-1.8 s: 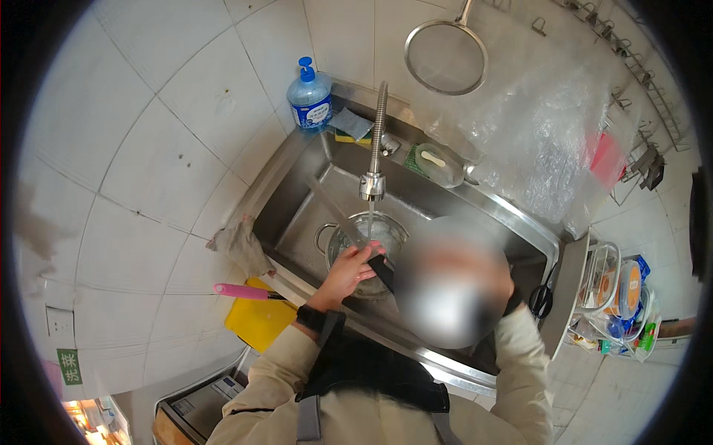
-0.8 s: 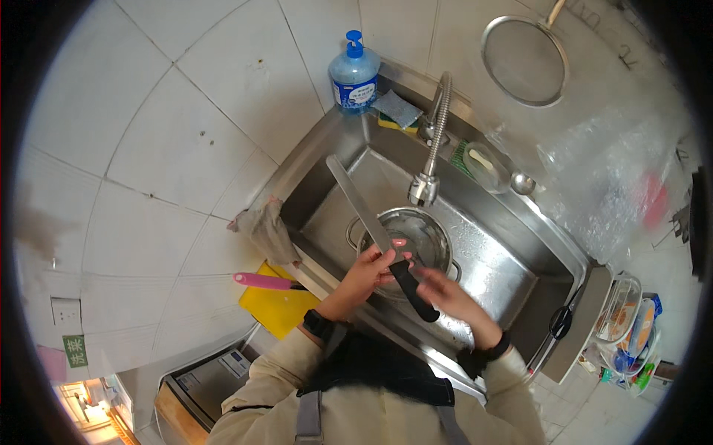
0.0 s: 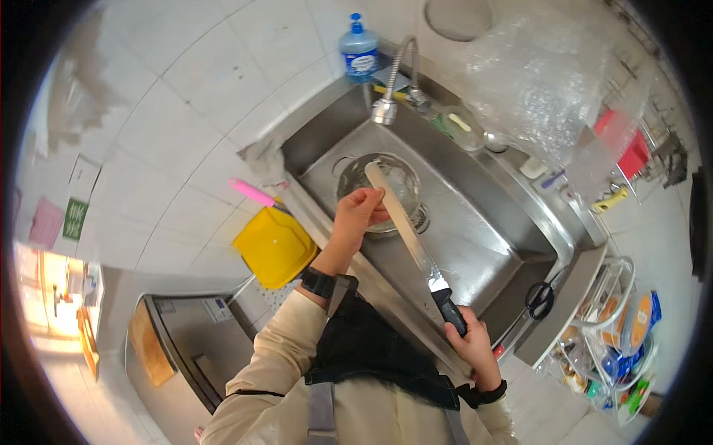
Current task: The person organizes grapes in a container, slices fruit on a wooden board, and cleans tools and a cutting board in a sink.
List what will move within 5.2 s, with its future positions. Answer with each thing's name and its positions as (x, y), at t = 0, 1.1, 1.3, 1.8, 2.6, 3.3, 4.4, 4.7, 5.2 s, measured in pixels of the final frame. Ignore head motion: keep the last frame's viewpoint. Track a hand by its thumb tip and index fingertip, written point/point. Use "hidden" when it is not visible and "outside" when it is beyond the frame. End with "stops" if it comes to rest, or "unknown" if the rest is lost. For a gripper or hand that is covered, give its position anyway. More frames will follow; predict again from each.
long serrated knife with black handle: (416, 248) (242, 371) (221, 422) outside outside hidden hidden hidden hidden
black-handled scissors: (539, 299) hidden hidden hidden hidden hidden (540, 295) (534, 276) (396, 314)
left hand: (378, 191)/(382, 197) outside outside outside outside outside (299, 360)/(303, 354) (288, 348)/(292, 343) (367, 322)/(387, 316)
right hand: (453, 327)/(460, 314) (280, 373)/(268, 363) (252, 415)/(238, 409) outside outside outside (524, 289)/(533, 288) (528, 280)/(540, 281) (394, 332)/(409, 321)

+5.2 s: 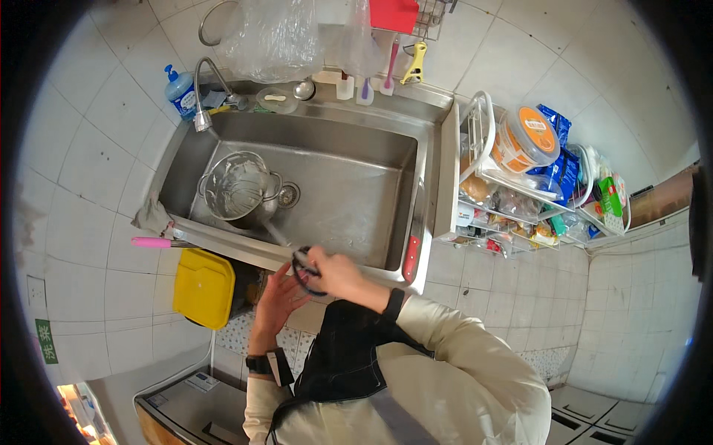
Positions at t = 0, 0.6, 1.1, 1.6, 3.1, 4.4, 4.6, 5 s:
black-handled scissors: (296, 258) (245, 317) (290, 436) outside outside hidden hidden hidden
red-handled knife: (413, 241) (416, 254) (294, 387) outside hidden hidden hidden hidden
left hand: (272, 275)/(293, 266) (256, 312)/(259, 290) (289, 428)/(286, 421) outside outside outside outside outside
right hand: (307, 275)/(314, 259) (411, 249)/(425, 232) (255, 287)/(249, 279) outside unknown

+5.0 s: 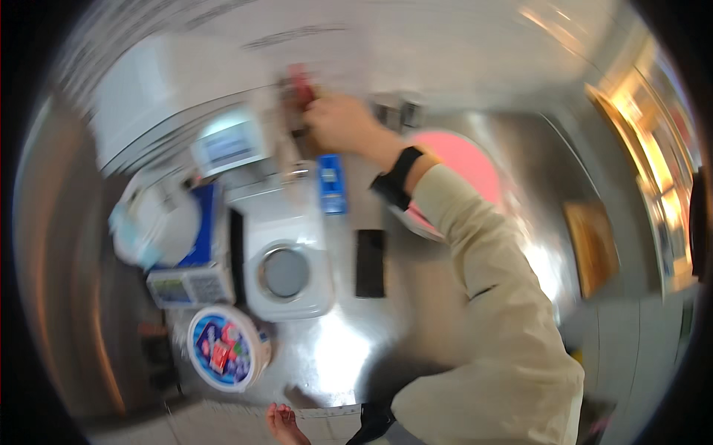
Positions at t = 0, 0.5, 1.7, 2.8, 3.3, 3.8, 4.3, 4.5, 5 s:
black-handled scissors: (327, 102) (340, 111) hidden hidden hidden hidden hidden hidden hidden
wooden cutting board: (590, 245) (590, 245) (590, 244) (597, 374) outside outside (581, 444) outside (583, 441)
left hand: (275, 411)/(273, 405) (386, 329)/(388, 316) (560, 221)/(555, 202) (598, 322)/(596, 316) (605, 418)/(603, 418) (600, 428)/(598, 429) (597, 430)/(594, 434) (589, 413)/(587, 414) (510, 354)/(509, 340)
right hand: (320, 127)/(319, 123) (543, 348)/(544, 342) (567, 282)/(568, 293) (562, 415)/(563, 410) outside outside outside outside outside

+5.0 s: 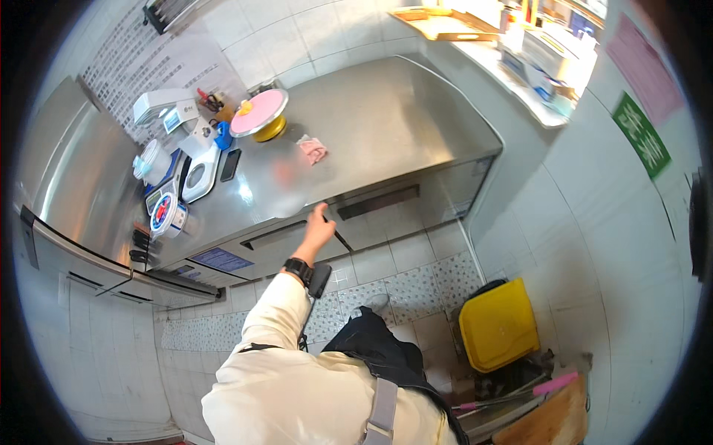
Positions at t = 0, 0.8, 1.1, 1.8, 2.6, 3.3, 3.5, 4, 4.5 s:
pink and gray cloth: (312, 149) (351, 186) (482, 315) outside outside outside outside outside outside
left hand: (328, 219)/(325, 206) (349, 171)/(358, 168) (494, 302)/(499, 310) outside outside outside outside outside outside
right hand: (510, 434)/(517, 436) (475, 422)/(490, 422) outside outside outside outside outside outside outside

